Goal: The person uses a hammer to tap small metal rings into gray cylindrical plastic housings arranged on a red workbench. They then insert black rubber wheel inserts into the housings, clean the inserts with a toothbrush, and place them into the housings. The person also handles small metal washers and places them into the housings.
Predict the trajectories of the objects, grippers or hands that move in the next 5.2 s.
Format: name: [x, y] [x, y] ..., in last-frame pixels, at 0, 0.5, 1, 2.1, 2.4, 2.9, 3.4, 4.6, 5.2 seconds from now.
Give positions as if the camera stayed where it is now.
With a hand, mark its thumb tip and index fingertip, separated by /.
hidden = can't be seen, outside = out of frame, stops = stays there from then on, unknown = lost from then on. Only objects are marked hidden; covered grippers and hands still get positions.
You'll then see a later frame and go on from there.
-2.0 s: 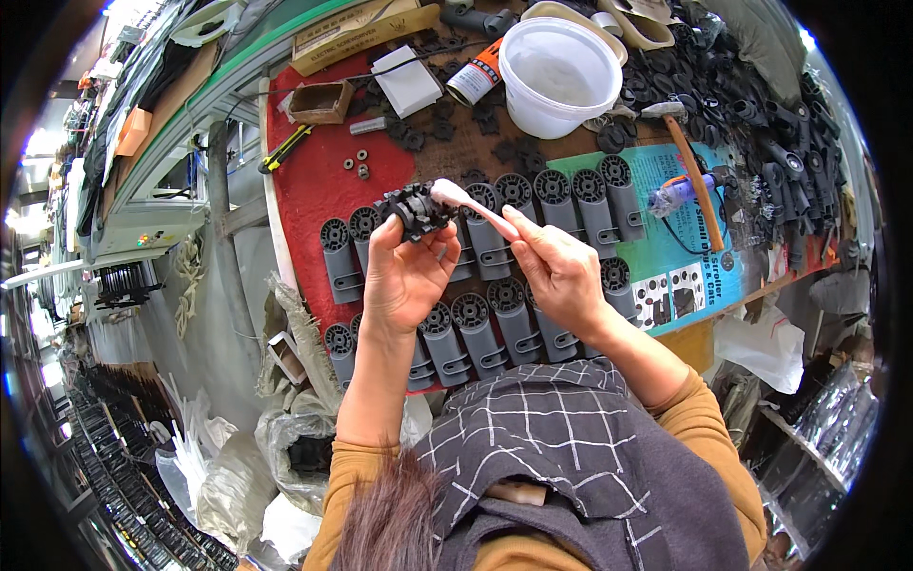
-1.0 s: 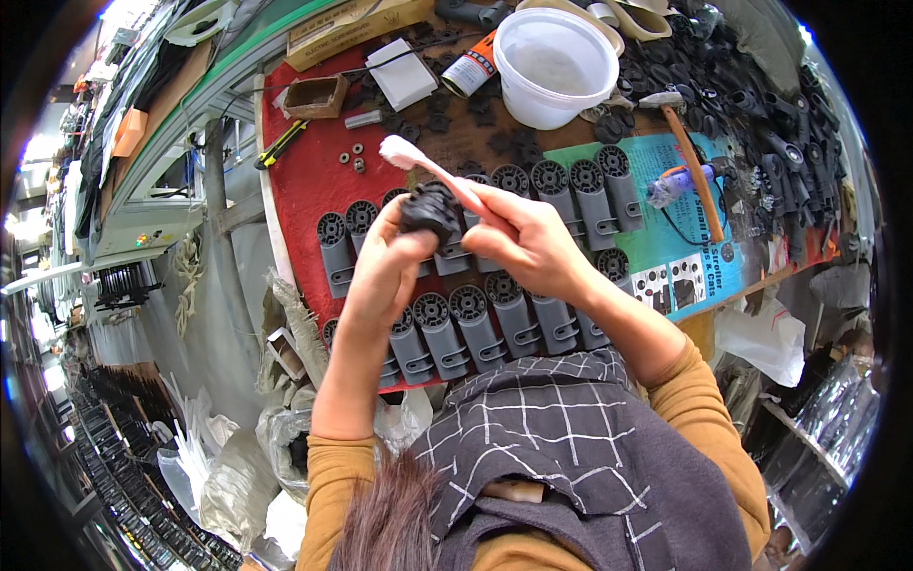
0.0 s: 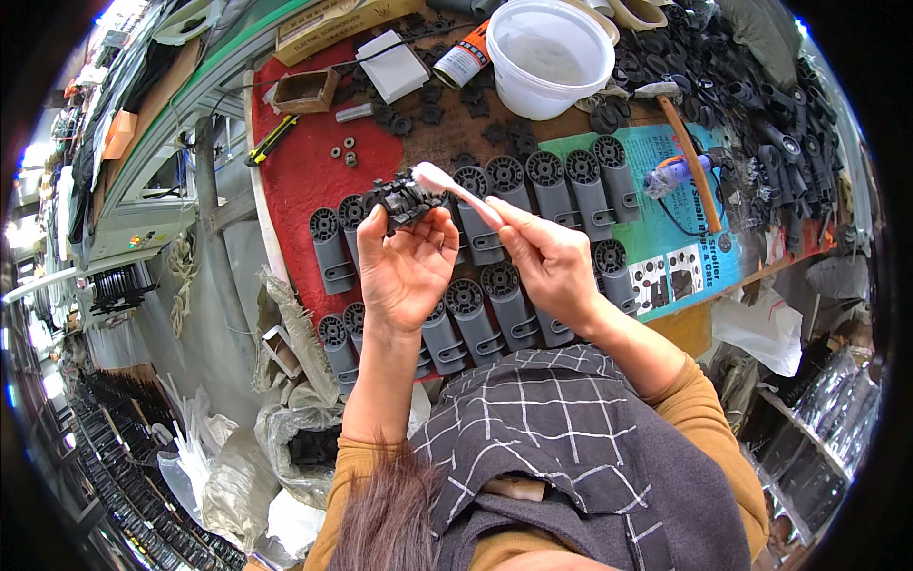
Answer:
pink toothbrush: [459, 194] [522, 59] [567, 60] stops
stack of black wheel inserts: [405, 198] [417, 196] [472, 205] [484, 210] [484, 206] [516, 205] [502, 207] [483, 215] [475, 210]
left hand: [361, 209]/[416, 196] [384, 212]/[424, 198] [465, 220]/[469, 203] [479, 218]/[484, 197] [483, 214]/[488, 189] [514, 216]/[517, 189] [501, 213]/[504, 191] [485, 221]/[486, 197] [475, 216]/[477, 194]
right hand: [496, 233]/[489, 203] [551, 90]/[547, 81] [616, 182]/[622, 165] [624, 184]/[615, 167] [624, 190]/[612, 169] [545, 206]/[539, 202] [592, 177]/[593, 170] [553, 178]/[560, 171] [541, 178]/[551, 178]

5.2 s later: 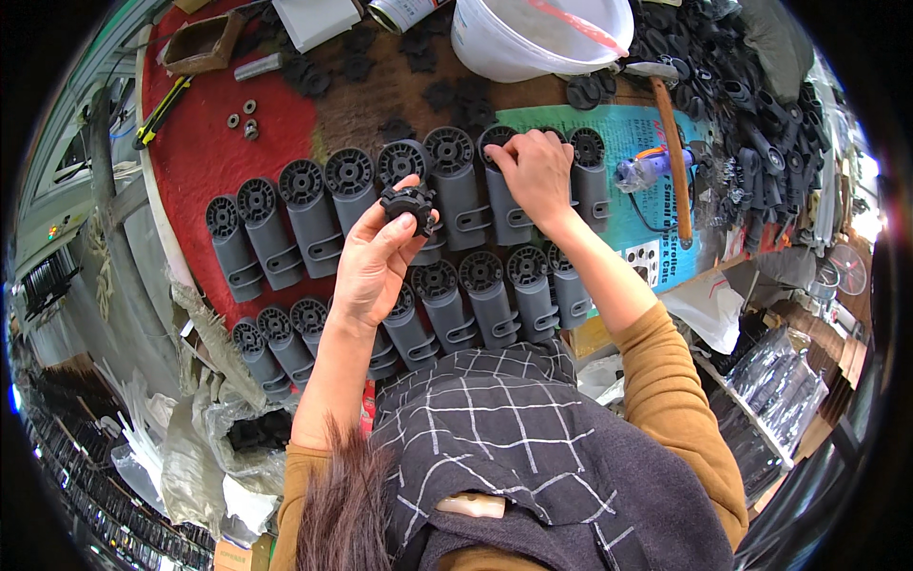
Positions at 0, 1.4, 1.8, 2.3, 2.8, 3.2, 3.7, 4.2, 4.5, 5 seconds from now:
stack of black wheel inserts: [408, 206] [382, 215] [381, 209] [373, 207] [356, 214] [355, 208] [310, 225] [306, 235] [305, 238] [302, 219]
black wheel insert: hidden hidden hidden [405, 184] [407, 162] [400, 165] hidden hidden hidden [397, 165]
left hand: [408, 218]/[411, 182] [382, 221]/[382, 188] [380, 217]/[381, 184] [371, 216]/[371, 198] [352, 221]/[352, 203] [350, 217]/[350, 195] [308, 228]/[308, 209] [300, 238]/[303, 219] [298, 240]/[301, 220] [298, 229]/[300, 206]
right hand: [493, 153]/[506, 153] [480, 153]/[479, 144] [467, 156]/[466, 139] [427, 182]/[432, 182] [419, 169]/[415, 149] [407, 180]/[405, 159] [363, 176]/[370, 168] [353, 175]/[368, 167] [368, 180]/[365, 157] [316, 215]/[324, 204]

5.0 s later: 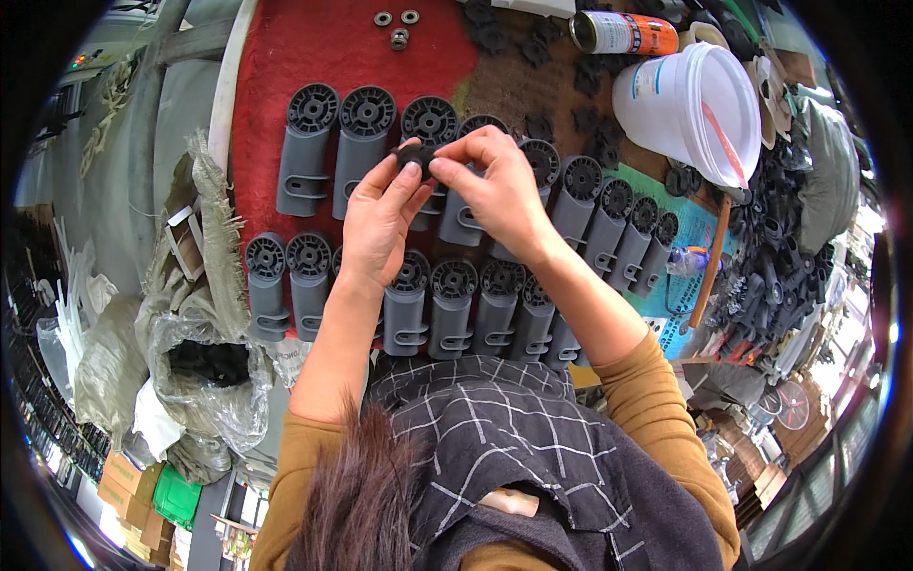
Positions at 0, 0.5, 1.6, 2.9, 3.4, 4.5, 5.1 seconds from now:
stack of black wheel inserts: hidden hidden hidden [573, 124] [506, 68] [553, 95] [547, 182]
left hand: [408, 166]/[413, 144] [367, 162]/[366, 139] [488, 48]/[474, 14] [566, 134]/[570, 104] [510, 82]/[509, 45] [553, 82]/[549, 72] [499, 132]/[548, 132]
right hand: [439, 163]/[445, 156] [431, 142]/[438, 128] [535, 96]/[544, 82] [583, 144]/[611, 122] [573, 151]/[601, 138] [557, 140]/[581, 125] [528, 209]/[601, 151]

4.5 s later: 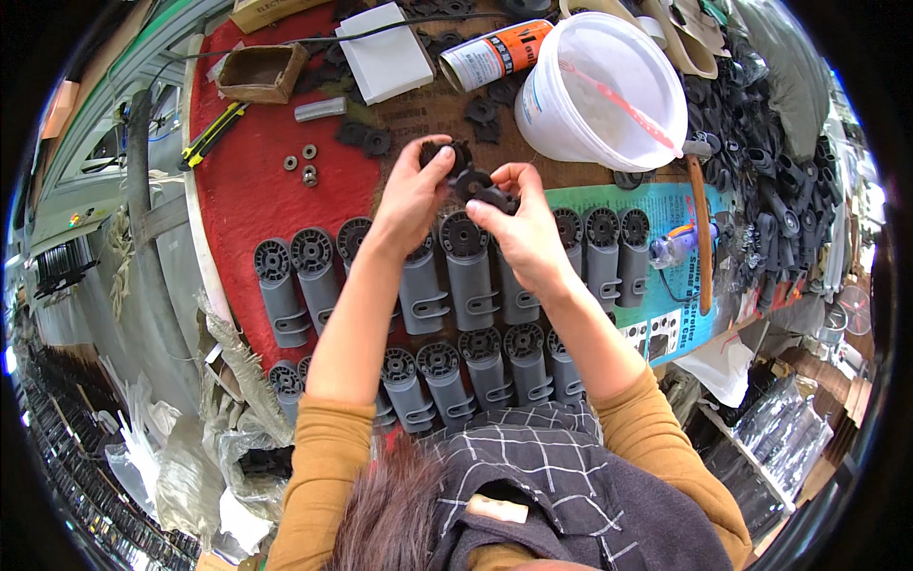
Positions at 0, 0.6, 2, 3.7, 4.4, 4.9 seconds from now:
stack of black wheel inserts: [454, 164] [452, 269] [426, 421] [474, 334] [484, 367] [483, 382]
left hand: [448, 151]/[446, 139] [399, 241]/[438, 222] [364, 385]/[430, 360] [431, 286]/[481, 275] [437, 319]/[481, 310] [444, 372]/[485, 348]
right hand: [470, 208]/[491, 180] [449, 297]/[473, 230] [447, 423]/[414, 407] [482, 352]/[467, 319] [481, 388]/[473, 355] [480, 394]/[467, 349]

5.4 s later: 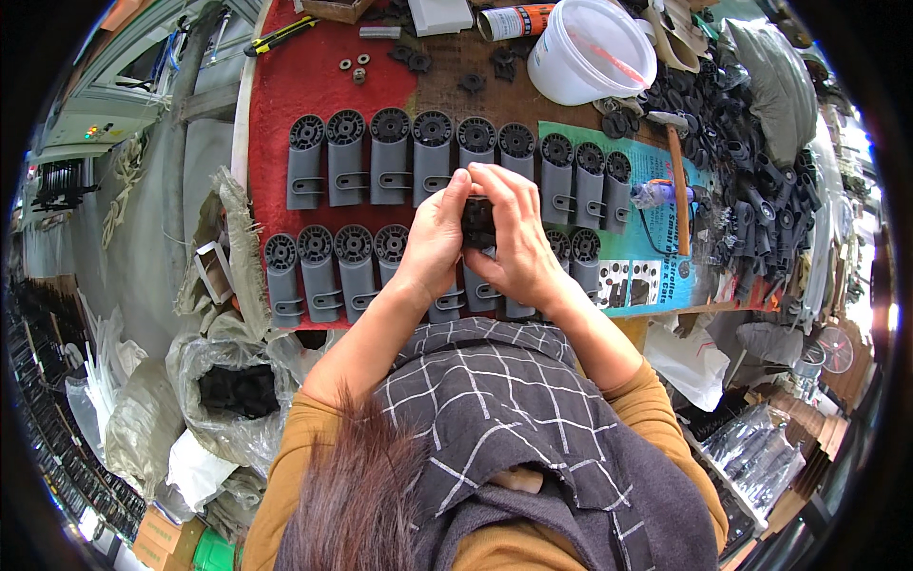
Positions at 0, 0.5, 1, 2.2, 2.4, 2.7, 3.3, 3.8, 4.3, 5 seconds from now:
pink toothbrush: [611, 59] [611, 59] [611, 59] [611, 59] [588, 51] [578, 68] [546, 132] [534, 136] [607, 50] [527, 96]
stack of black wheel inserts: [478, 223] [474, 217] [468, 216] [457, 193] [459, 195] [438, 186] [479, 112] [462, 130] [431, 156] [437, 106]
left hand: [455, 168]/[488, 189] [448, 165]/[490, 186] [441, 163]/[483, 188] [463, 221]/[450, 179] [461, 222]/[448, 183] [447, 212]/[431, 176] [497, 138]/[473, 93] [474, 154]/[454, 108] [439, 175]/[418, 137] [414, 111]/[433, 107]
right hand: [472, 246]/[476, 168] [459, 249]/[496, 160] [469, 236]/[481, 169] [568, 92]/[580, 64] [590, 53]/[601, 56] [578, 68]/[594, 69] [595, 179]/[584, 144] [569, 200]/[568, 156] [616, 55]/[614, 52] [566, 148]/[559, 121]

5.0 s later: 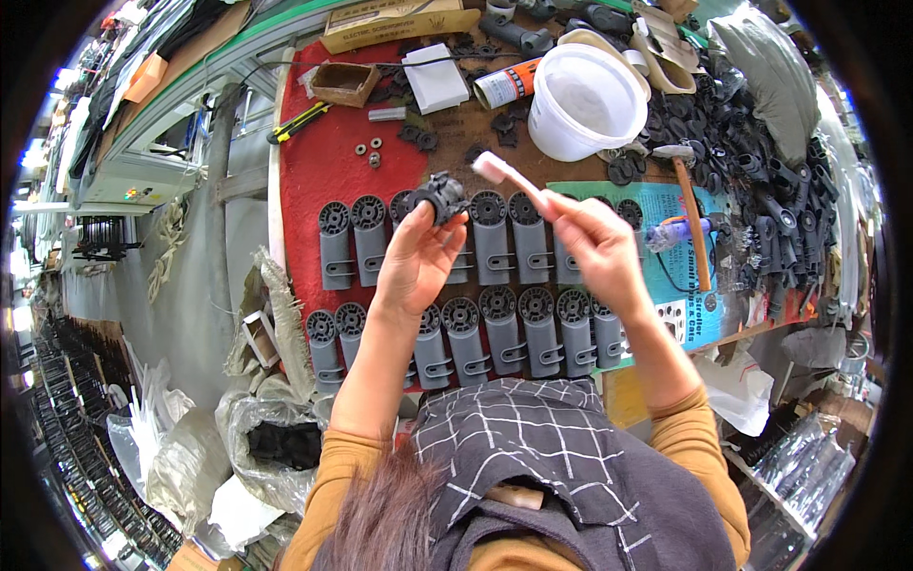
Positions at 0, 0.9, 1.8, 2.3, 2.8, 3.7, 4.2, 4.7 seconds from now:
pink toothbrush: [514, 178] [484, 191] [445, 241] [436, 249] [490, 202] [599, 98] stops
stack of black wheel inserts: [438, 197] [437, 225] [414, 222] [405, 219] [352, 239] [329, 315] [309, 316] [308, 297]
black wheel insert: hidden hidden hidden hidden hidden [370, 250] [372, 209] [354, 210]
left hand: [417, 206]/[436, 196] [424, 245]/[434, 217] [388, 233]/[428, 235] [376, 220]/[420, 223] [329, 250]/[364, 242] [329, 328]/[329, 309] [306, 328]/[308, 310] [305, 310]/[307, 293]
right hand: [560, 219]/[550, 194] [492, 254]/[495, 217] [492, 260]/[486, 227] [483, 266]/[478, 240] [528, 225]/[524, 204] [384, 249]/[394, 245] [385, 214]/[387, 202] [349, 244]/[352, 233]

